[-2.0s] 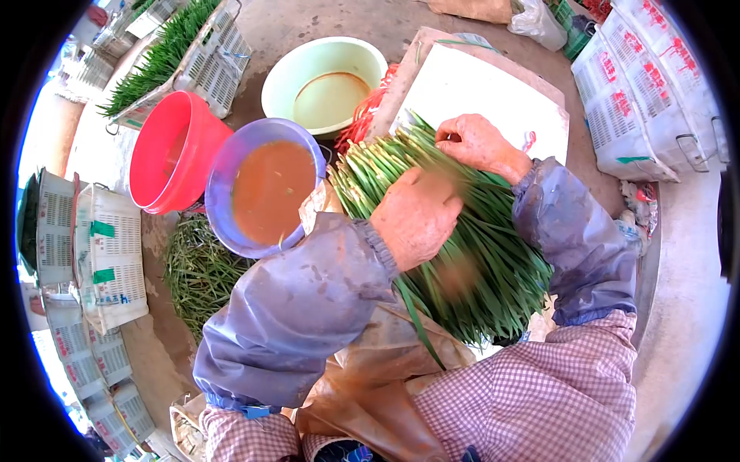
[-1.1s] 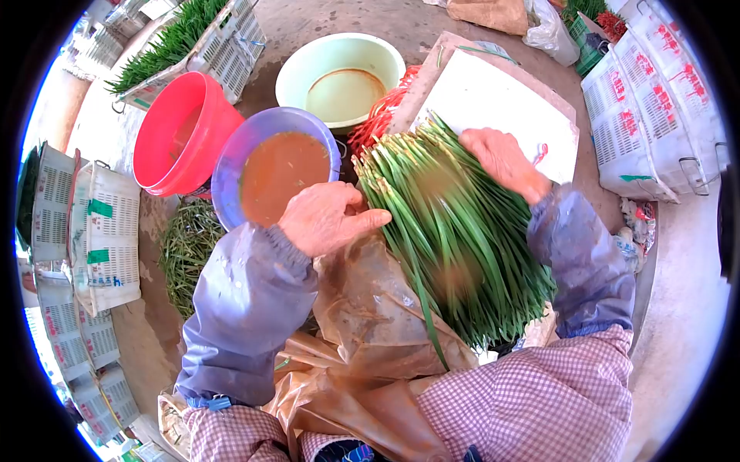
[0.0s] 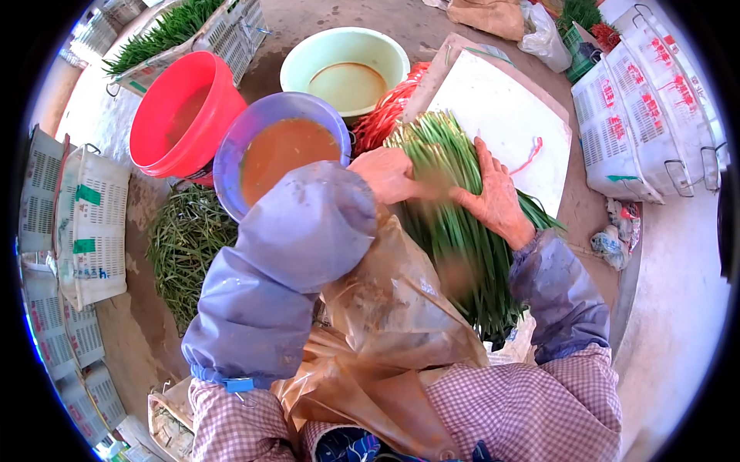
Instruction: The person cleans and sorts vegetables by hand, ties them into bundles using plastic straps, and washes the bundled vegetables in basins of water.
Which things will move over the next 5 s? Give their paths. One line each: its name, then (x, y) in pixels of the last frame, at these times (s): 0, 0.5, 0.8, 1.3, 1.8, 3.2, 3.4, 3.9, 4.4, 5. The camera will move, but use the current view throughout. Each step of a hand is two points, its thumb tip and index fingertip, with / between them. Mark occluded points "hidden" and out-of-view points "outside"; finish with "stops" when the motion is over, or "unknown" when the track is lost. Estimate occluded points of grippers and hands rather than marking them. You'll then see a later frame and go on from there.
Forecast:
bundle of green garlic chives: (457, 214) (456, 223) (457, 224) (466, 219) (468, 202) (494, 210) stops
red plastic strap: (531, 155) (531, 155) (531, 155) (531, 155) (531, 155) (515, 161) (516, 161) (509, 164) (510, 161) (497, 144)
left hand: (440, 195)/(408, 191) (429, 199)/(399, 194) (422, 207)/(396, 201) (423, 202)/(402, 202) (387, 193)/(379, 180) (408, 209)/(425, 195) (424, 221)/(432, 208) (415, 214)/(418, 212) (412, 213)/(413, 211) (388, 208)/(385, 207)
right hand: (450, 192)/(482, 138) (447, 159)/(450, 139) (424, 161)/(435, 142) (411, 126)/(427, 115) (412, 237)/(410, 231) (422, 255)/(429, 257) (443, 206)/(446, 209) (476, 133)/(481, 132) (471, 104)/(472, 114) (499, 154)/(507, 159)

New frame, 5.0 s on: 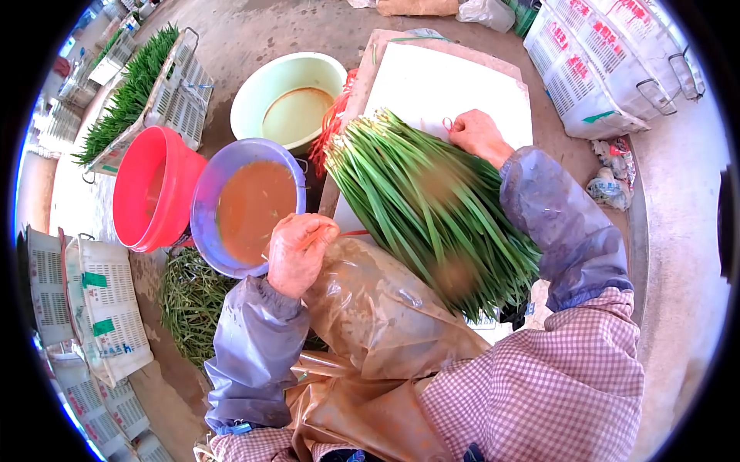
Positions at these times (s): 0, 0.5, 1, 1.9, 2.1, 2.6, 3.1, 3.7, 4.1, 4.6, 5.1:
bundle of green garlic chives: (428, 208) (428, 208) (444, 221) (442, 215) (440, 214) (440, 218) (437, 217) (405, 199) (413, 198) (413, 200) (411, 209)
red plastic strap: (449, 126) (439, 134) (426, 158) (426, 155) (425, 156) (427, 156) (426, 152) (418, 193) (420, 189) (424, 193) (424, 212)
left hand: (335, 231)/(333, 231) (379, 214)/(375, 210) (416, 179)/(405, 177) (417, 178)/(410, 181) (416, 176)/(407, 177) (419, 177)/(411, 177) (408, 206)/(412, 159) (354, 124)/(363, 105) (353, 142)/(357, 132) (368, 158)/(373, 152) (369, 164)/(375, 159)
right hand: (449, 137)/(459, 139) (443, 144)/(440, 140) (432, 155)/(427, 158) (433, 154)/(431, 158) (432, 157)/(429, 157) (431, 164)/(424, 165) (425, 140)/(427, 142) (404, 264)/(408, 261) (418, 236)/(419, 237) (411, 233)/(414, 232) (433, 185)/(435, 184)

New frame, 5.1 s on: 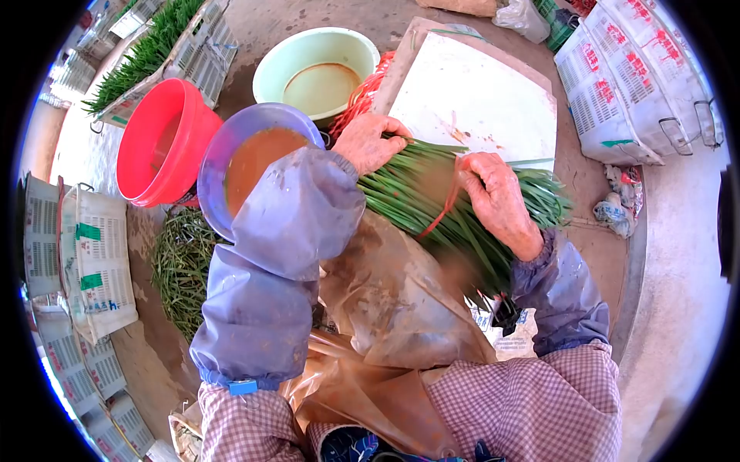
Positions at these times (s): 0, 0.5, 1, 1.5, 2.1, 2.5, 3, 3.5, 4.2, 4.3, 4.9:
bundle of green garlic chives: (442, 196) (440, 194) (436, 197) (435, 200) (428, 200) (432, 200) (431, 203) (427, 201) (432, 198) (431, 198) (473, 213)
red plastic strap: (450, 202) (447, 203) (446, 198) (443, 203) (443, 206) (446, 198) (435, 227) (437, 223) (457, 196) (456, 196) (464, 186)
single chive leaf piece: hidden hidden hidden hidden (345, 109) (422, 99) (421, 103) hidden hidden hidden hidden
left hand: (400, 146)/(405, 142) (398, 151)/(419, 150) (393, 155)/(420, 154) (400, 155)/(426, 154) (356, 113)/(372, 108) (408, 126)/(417, 127) (412, 129)/(419, 144) (213, 167)/(210, 156) (360, 123)/(385, 122) (347, 123)/(382, 125) (425, 225)/(453, 149)
right hand: (463, 177)/(465, 176) (455, 168)/(455, 167) (458, 167)/(454, 161) (449, 163)/(441, 160) (442, 172)/(445, 171) (457, 159)/(448, 159) (440, 187)/(441, 185) (444, 181)/(444, 182) (459, 145)/(455, 149) (461, 144)/(457, 149) (474, 139)/(474, 140)

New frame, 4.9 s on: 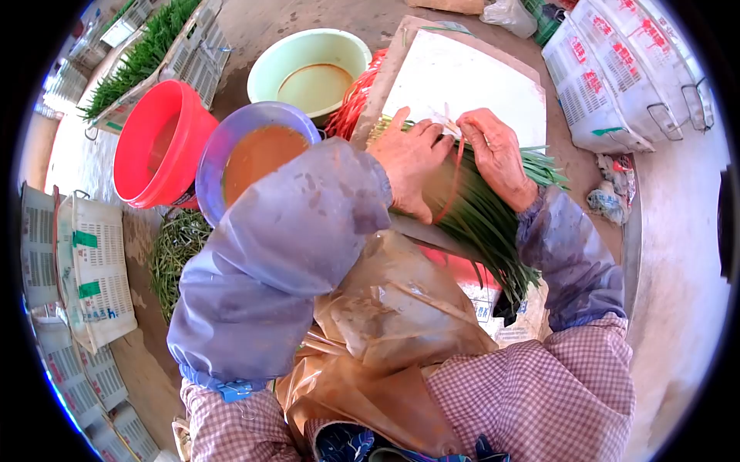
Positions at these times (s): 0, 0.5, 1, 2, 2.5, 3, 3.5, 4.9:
bundle of green garlic chives: (468, 196) (486, 154) (493, 156) (489, 152) (542, 41) (499, 41) (497, 160) (502, 133)
red plastic strap: (458, 171) (470, 175) (487, 181) (452, 188) hidden hidden hidden hidden
left hand: (422, 211)/(446, 135) (447, 180)/(435, 131) (444, 184)/(460, 119) (458, 177)/(450, 129) (501, 155)/(427, 23) (463, 171)/(409, 63) (450, 162)/(443, 87) (451, 155)/(443, 107)
right hand: (465, 125)/(465, 126) (481, 160)/(472, 176) (499, 205)/(487, 224) (455, 202)/(448, 204) (517, 129)/(514, 125) (473, 153)/(476, 133) (449, 183)/(441, 189) (502, 97)/(500, 131)

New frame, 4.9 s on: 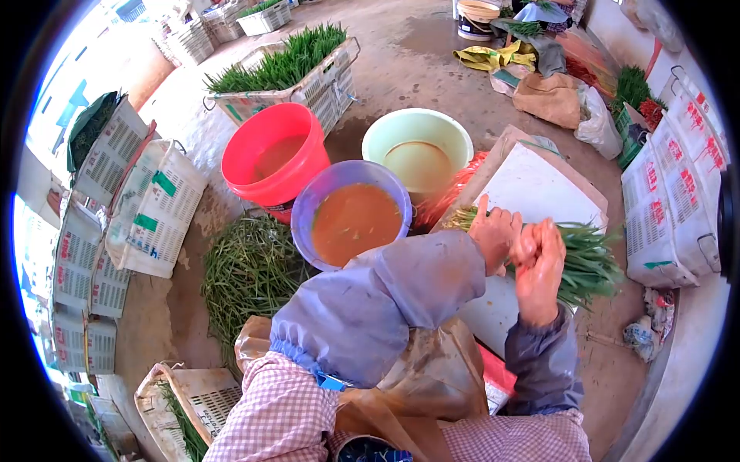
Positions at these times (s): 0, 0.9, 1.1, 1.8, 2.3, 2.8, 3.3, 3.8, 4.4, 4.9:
bundle of green garlic chives: (549, 252) (540, 261) (540, 263) (418, 140) (338, 178) (341, 177) (333, 179) (350, 174) stops
left hand: (504, 261)/(510, 220) (502, 278)/(508, 238) (498, 278)/(508, 238) (390, 217)/(342, 151) (346, 220)/(314, 187) (347, 232)/(323, 205) (298, 202)/(304, 185) (354, 230)/(346, 210) (352, 234)/(351, 218) (353, 226)/(352, 212)
right hand: (549, 224)/(541, 250) (529, 290)/(511, 281) (533, 281)/(509, 268) (376, 216)/(378, 192) (377, 249)/(370, 229) (336, 217)/(333, 191) (344, 225)/(338, 205) (343, 221)/(342, 204) (356, 234)/(351, 217) (352, 237)/(348, 226)

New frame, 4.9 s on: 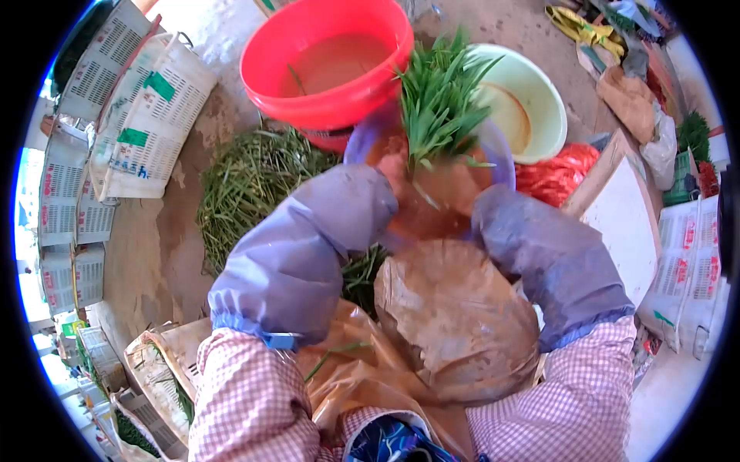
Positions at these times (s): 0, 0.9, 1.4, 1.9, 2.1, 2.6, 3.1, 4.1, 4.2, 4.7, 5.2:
bundle of green garlic chives: (439, 115) (441, 106) (439, 102) (529, 111) (525, 128) (458, 160) (365, 144) (448, 129) (446, 119) (432, 82) (412, 77)
red plastic strap: hidden hidden hidden (459, 162) (462, 148) (434, 147) hidden hidden hidden (457, 100) (443, 59)
left hand: (421, 179)/(422, 160) (439, 171)/(421, 110) (435, 179)/(420, 114) (412, 189)/(413, 191) (468, 215)/(470, 201) (443, 197)/(431, 167) (396, 189)/(391, 156) (460, 174)/(434, 110) (461, 172)/(445, 102) (428, 125)/(420, 54) (422, 84)/(406, 36)
right hand: (421, 198)/(417, 181) (440, 172)/(427, 137) (426, 130)/(433, 107) (551, 102)/(566, 82) (580, 106)/(579, 90) (548, 154)/(520, 137) (503, 168)/(497, 177) (469, 170)/(461, 163) (491, 165)/(480, 156) (508, 186)/(501, 179) (515, 194)/(507, 186)

